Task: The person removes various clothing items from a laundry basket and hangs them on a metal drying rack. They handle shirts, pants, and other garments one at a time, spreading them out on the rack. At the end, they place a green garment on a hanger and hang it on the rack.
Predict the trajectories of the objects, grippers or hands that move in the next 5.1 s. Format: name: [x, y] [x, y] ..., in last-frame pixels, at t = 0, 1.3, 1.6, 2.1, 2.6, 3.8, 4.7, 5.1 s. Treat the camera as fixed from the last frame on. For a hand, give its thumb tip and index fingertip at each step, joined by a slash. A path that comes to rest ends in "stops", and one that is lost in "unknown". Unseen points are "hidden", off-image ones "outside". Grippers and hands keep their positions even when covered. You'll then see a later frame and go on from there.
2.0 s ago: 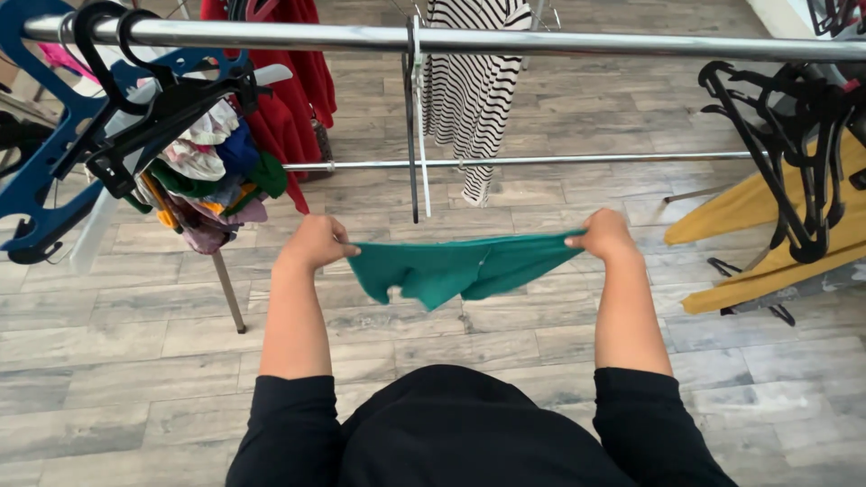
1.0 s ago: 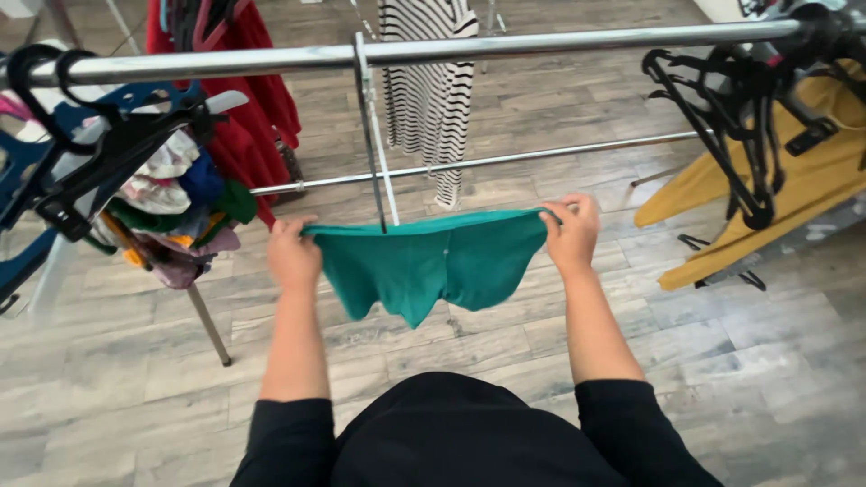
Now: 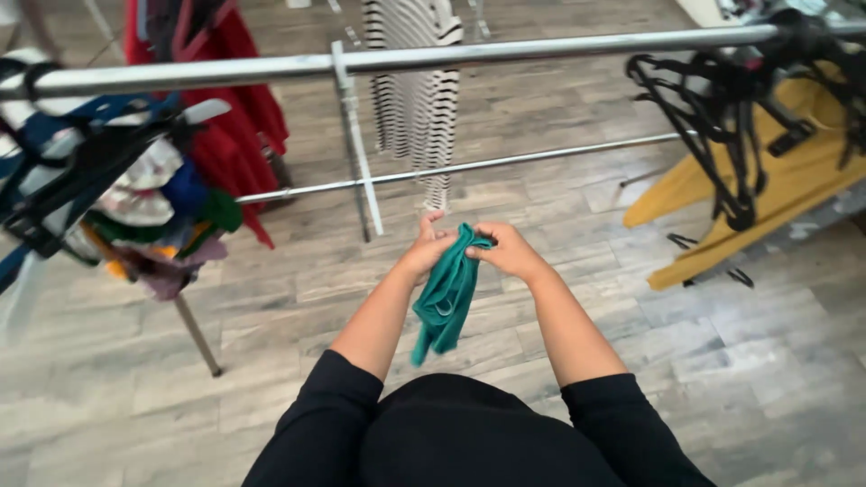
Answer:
teal green shorts: [448, 289] [268, 338] [293, 315] [421, 293] [587, 267] [614, 224] [564, 261] [565, 259]
black clip hanger: [774, 108] [774, 108] [774, 108] [774, 108] [811, 105] [709, 174] [623, 238] [667, 221]
left hand: [464, 239]/[441, 214] [212, 342]/[213, 323] [245, 293]/[248, 294] [396, 250]/[399, 262] [612, 201]/[612, 206] [635, 168]/[628, 173] [605, 225]/[594, 228] [594, 234]/[588, 230]
right hand: [463, 252]/[462, 238] [284, 243]/[296, 233] [329, 254]/[340, 245] [481, 266]/[498, 248] [768, 155]/[791, 148] [708, 231]/[704, 230] [648, 217]/[650, 208] [641, 221]/[643, 219]

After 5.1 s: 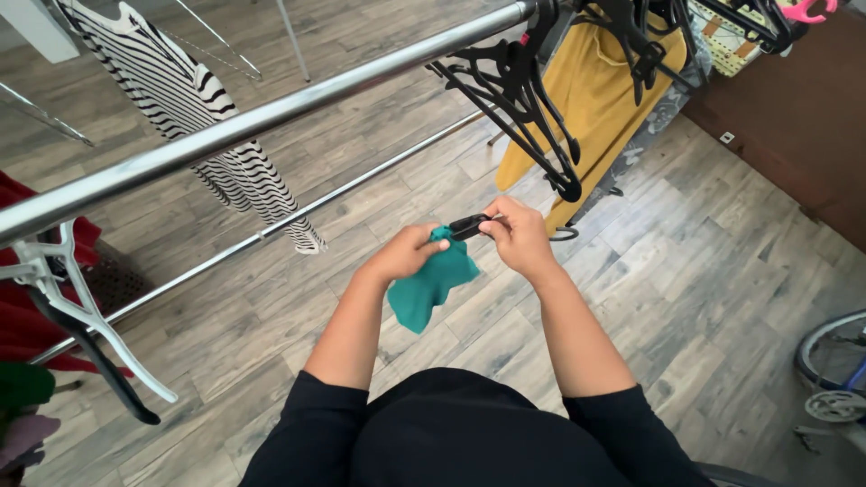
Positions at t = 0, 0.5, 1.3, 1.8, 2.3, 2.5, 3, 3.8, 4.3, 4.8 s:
teal green shorts: [430, 281] [421, 284] [425, 305] [437, 302] [426, 299] [426, 282] [424, 282] [422, 276] [423, 299] [436, 301]
black clip hanger: [495, 229] [489, 246] [498, 282] [492, 291] [479, 264] [483, 266] [454, 235] [423, 219] [412, 226] [406, 271]
left hand: [448, 245]/[441, 243] [442, 249]/[439, 242] [448, 252]/[436, 253] [452, 246]/[441, 251] [430, 242]/[420, 239] [444, 237]/[435, 235] [397, 215]/[399, 217] [369, 224]/[374, 225] [367, 232]/[371, 229] [425, 233]/[419, 221]
right hand: [483, 221]/[483, 218] [474, 229]/[475, 224] [464, 250]/[465, 248] [459, 242]/[458, 242] [527, 227]/[524, 226] [473, 282]/[465, 242] [454, 285]/[452, 258] [472, 260]/[480, 250] [470, 269]/[470, 259] [449, 263]/[455, 260]

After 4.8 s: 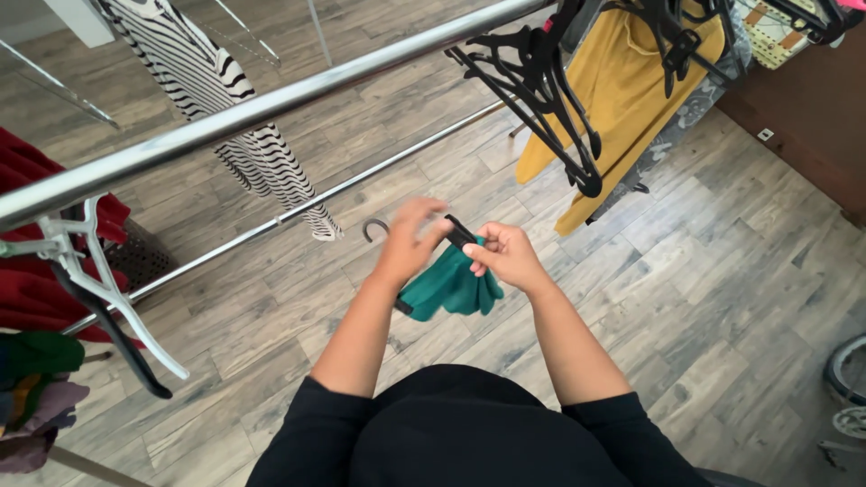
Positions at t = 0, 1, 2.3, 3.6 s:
teal green shorts: [451, 285] [466, 276] [485, 166] [277, 392]
black clip hanger: [422, 254] [419, 239] [475, 85] hidden
left hand: [442, 218]/[438, 205] [471, 225]/[470, 217] [449, 177]/[442, 152] outside
right hand: [466, 249]/[472, 246] [488, 238]/[494, 232] [508, 136]/[530, 116] [34, 420]/[28, 414]

